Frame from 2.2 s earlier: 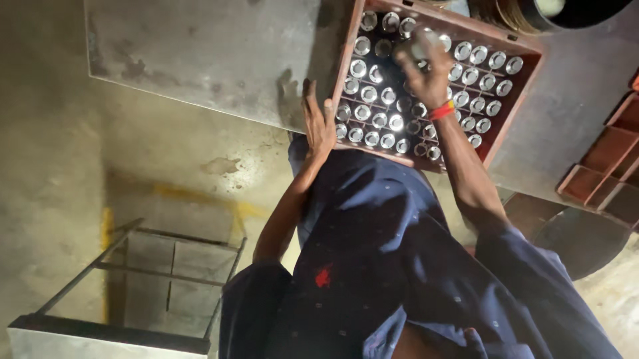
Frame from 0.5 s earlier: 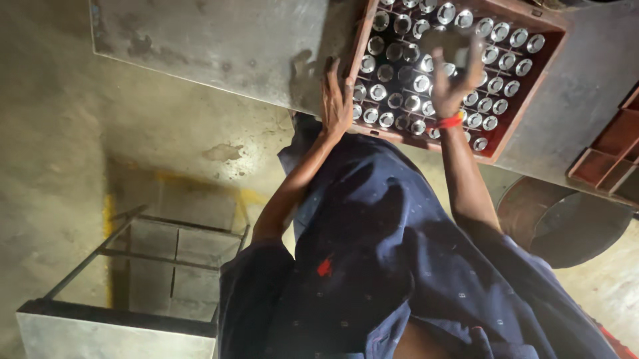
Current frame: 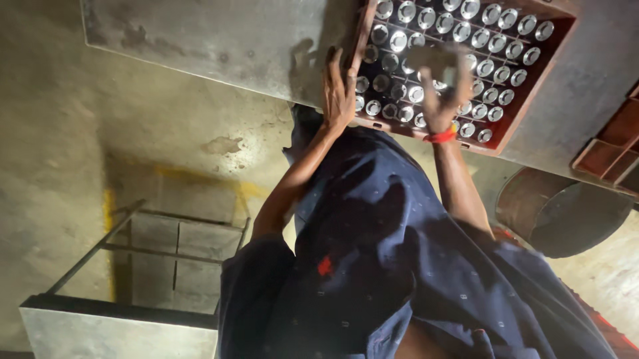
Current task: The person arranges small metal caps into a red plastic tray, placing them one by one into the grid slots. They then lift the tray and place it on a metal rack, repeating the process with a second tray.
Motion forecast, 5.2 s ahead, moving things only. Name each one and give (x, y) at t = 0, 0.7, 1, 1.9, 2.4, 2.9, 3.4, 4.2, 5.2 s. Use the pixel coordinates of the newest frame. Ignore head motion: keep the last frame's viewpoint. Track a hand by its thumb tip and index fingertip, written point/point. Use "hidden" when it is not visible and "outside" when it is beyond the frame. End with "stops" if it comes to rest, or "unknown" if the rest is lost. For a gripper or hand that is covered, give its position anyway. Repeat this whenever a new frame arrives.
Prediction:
white cylindrical tapping block: (435, 62) (396, 91) (414, 99) (406, 87) (427, 76) (394, 83) (428, 50) (455, 8) hidden
left hand: (352, 66)/(339, 44) (354, 68)/(340, 46) (357, 68)/(344, 46) (359, 65)/(347, 45) (355, 55)/(352, 41) (354, 50)/(356, 39) (356, 48)/(342, 37) (356, 50)/(353, 40) (360, 51)/(355, 40)
right hand: (416, 69)/(445, 46) (395, 94)/(409, 79) (410, 103)/(430, 83) (403, 94)/(421, 75) (411, 90)/(437, 71) (391, 97)/(398, 76) (414, 66)/(445, 48) (429, 18)/outside unknown

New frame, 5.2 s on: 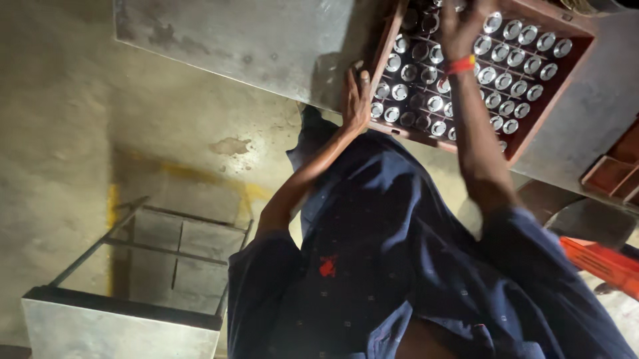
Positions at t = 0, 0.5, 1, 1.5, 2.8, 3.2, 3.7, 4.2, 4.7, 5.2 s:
faded red tray of metal parts: (469, 72) (469, 72) (469, 72) (469, 72) (509, 82) (532, 89) (542, 80) (522, 69) (520, 53) (519, 51)
white cylindrical tapping block: hidden hidden (442, 26) hidden (527, 100) (519, 51) (501, 97) outside outside outside
left hand: (366, 67)/(361, 57) (363, 67)/(359, 56) (361, 65)/(356, 55) (363, 62)/(359, 52) (385, 28)/(357, 28) (372, 16)/(340, 7) (373, 18)/(343, 10) (375, 25)/(347, 24) (376, 33)/(364, 32) (378, 28)/(369, 31)

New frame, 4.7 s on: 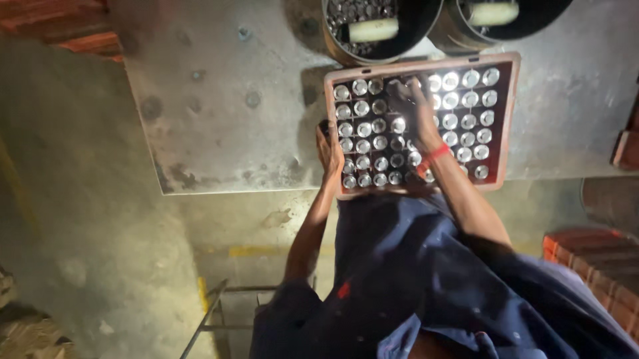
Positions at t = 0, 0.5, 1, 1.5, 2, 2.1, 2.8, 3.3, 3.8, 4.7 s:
faded red tray of metal parts: (417, 127) (413, 127) (418, 125) (414, 125) (431, 127) (437, 131) (575, 113) (574, 115) (583, 106) (536, 129)
metal bucket of black caps: (499, 18) (499, 18) outside outside outside outside outside outside outside hidden
left hand: (330, 118)/(326, 115) (330, 115)/(328, 114) (333, 110)/(331, 109) (336, 119)/(332, 111) (347, 106)/(340, 108) (353, 114)/(347, 114) (489, 100)/(468, 97) (492, 106)/(477, 102) (491, 91)/(483, 87) (345, 262)/(344, 265)
right hand: (411, 72)/(415, 58) outside/(594, 2) outside (478, 99)/(502, 95) (489, 103)/(486, 106) (494, 108)/(490, 105) (619, 140)/(634, 135) (570, 160)/(577, 164) (572, 148)/(581, 148) (380, 210)/(375, 201)

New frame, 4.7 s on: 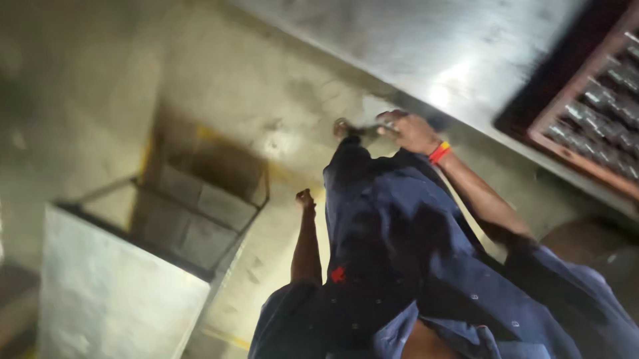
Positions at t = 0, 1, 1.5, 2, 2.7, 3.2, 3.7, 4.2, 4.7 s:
bright red tray of metal parts: hidden outside outside outside outside (219, 12) (174, 65) (198, 11) (335, 53)
left hand: (307, 179)/(303, 183) (176, 84)/(185, 93) (132, 29)/(133, 34) outside outside outside (75, 20)/(78, 27) outside outside
right hand: (380, 132)/(379, 122) (175, 19)/(176, 16) outside outside outside outside (199, 17)/(204, 26) outside (397, 58)/(391, 68)

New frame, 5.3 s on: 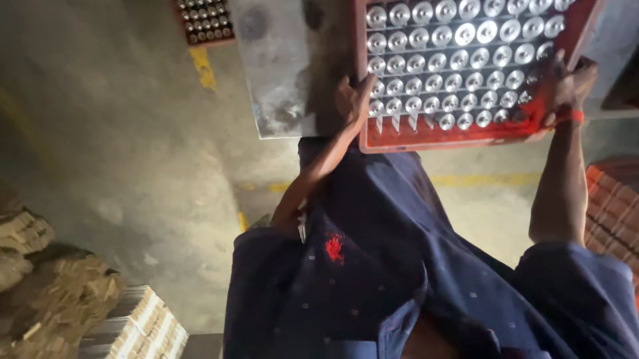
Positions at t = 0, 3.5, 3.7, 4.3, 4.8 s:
bright red tray of metal parts: (464, 62) (501, 81) stops
left hand: (376, 70)/(361, 71) (332, 122)/(329, 111) (338, 115)/(336, 105) (366, 110)/(368, 100) (425, 75)/(444, 63)

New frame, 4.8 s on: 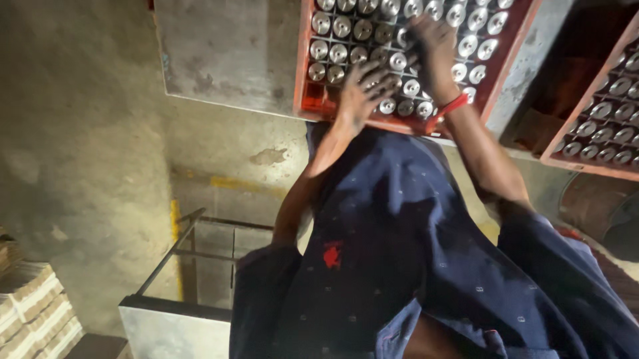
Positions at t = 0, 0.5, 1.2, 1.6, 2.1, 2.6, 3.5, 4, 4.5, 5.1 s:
handful of small black caps: (414, 45) (377, 82) (356, 87) (364, 87) (379, 90) (372, 89) (387, 101) (383, 103) (405, 117) (384, 108)
left hand: (356, 62)/(378, 57) (364, 60)/(389, 52) (344, 70)/(367, 55) (353, 67)/(380, 55) (369, 70)/(393, 65) (367, 74)/(384, 66) (389, 80)/(401, 86) (390, 79)/(398, 80) (416, 97)/(423, 98) (389, 85)/(395, 90)
right hand: (420, 16)/(414, 25) (387, 79)/(389, 74) (391, 108)/(394, 102) (405, 95)/(410, 86) (405, 95)/(412, 87) (413, 115)/(416, 110) (434, 105)/(436, 99) (426, 123)/(424, 106) (428, 110)/(431, 103) (433, 121)/(438, 113)

